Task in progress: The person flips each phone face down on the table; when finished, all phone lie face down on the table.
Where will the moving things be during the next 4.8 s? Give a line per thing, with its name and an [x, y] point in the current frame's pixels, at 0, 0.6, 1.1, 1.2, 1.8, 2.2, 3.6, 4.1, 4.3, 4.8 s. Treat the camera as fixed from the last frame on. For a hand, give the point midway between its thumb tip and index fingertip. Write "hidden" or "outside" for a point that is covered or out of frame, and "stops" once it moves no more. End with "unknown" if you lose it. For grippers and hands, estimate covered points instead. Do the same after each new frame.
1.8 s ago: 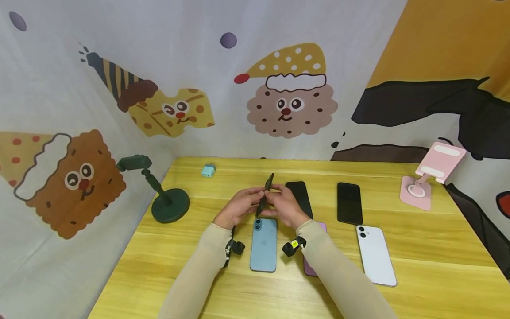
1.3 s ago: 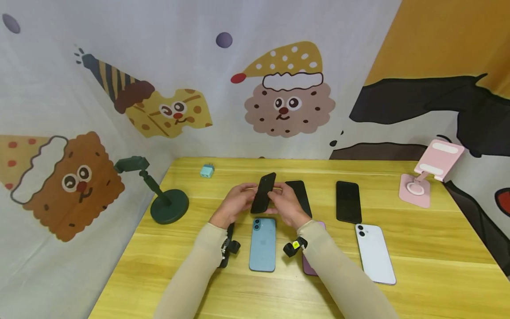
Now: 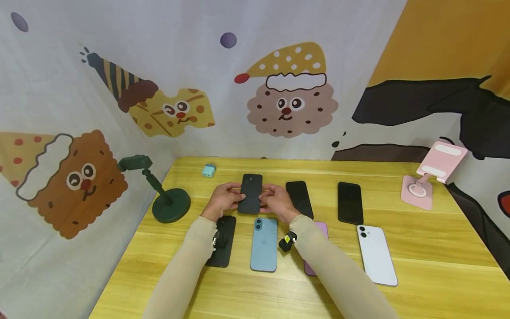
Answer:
left hand: [245, 190] [242, 194] [240, 197] [240, 197] [240, 195] [246, 193] [289, 193] [288, 192] [287, 191] [289, 188]
right hand: [261, 193] [259, 194] [257, 196] [257, 197] [258, 197] [262, 194] [310, 189] [311, 190] [309, 190] [305, 190]

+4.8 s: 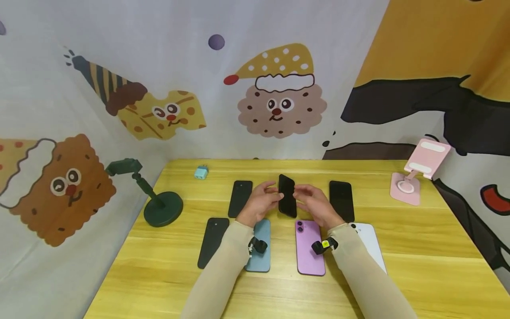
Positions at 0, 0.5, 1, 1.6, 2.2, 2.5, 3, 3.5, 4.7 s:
left hand: [281, 188] [286, 190] [293, 194] [284, 192] [277, 192] [277, 193] [274, 194] [273, 195] [283, 189]
right hand: [296, 190] [292, 190] [293, 189] [296, 188] [295, 190] [294, 192] [292, 196] [291, 199] [300, 189]

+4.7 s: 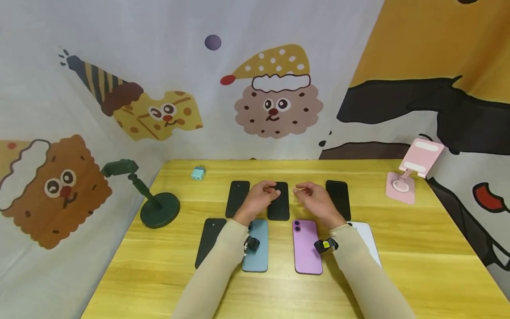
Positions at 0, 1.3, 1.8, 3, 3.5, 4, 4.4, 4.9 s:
black smartphone: [339, 200] [339, 200] [336, 200] [331, 197] [332, 193] [331, 194] [331, 196] [328, 200]
left hand: [280, 188] [325, 193] [330, 194] [333, 193] [327, 190] [324, 190] [324, 192] [323, 198]
right hand: [297, 188] [344, 185] [347, 186] [333, 186] [339, 185] [342, 186] [342, 190] [340, 196]

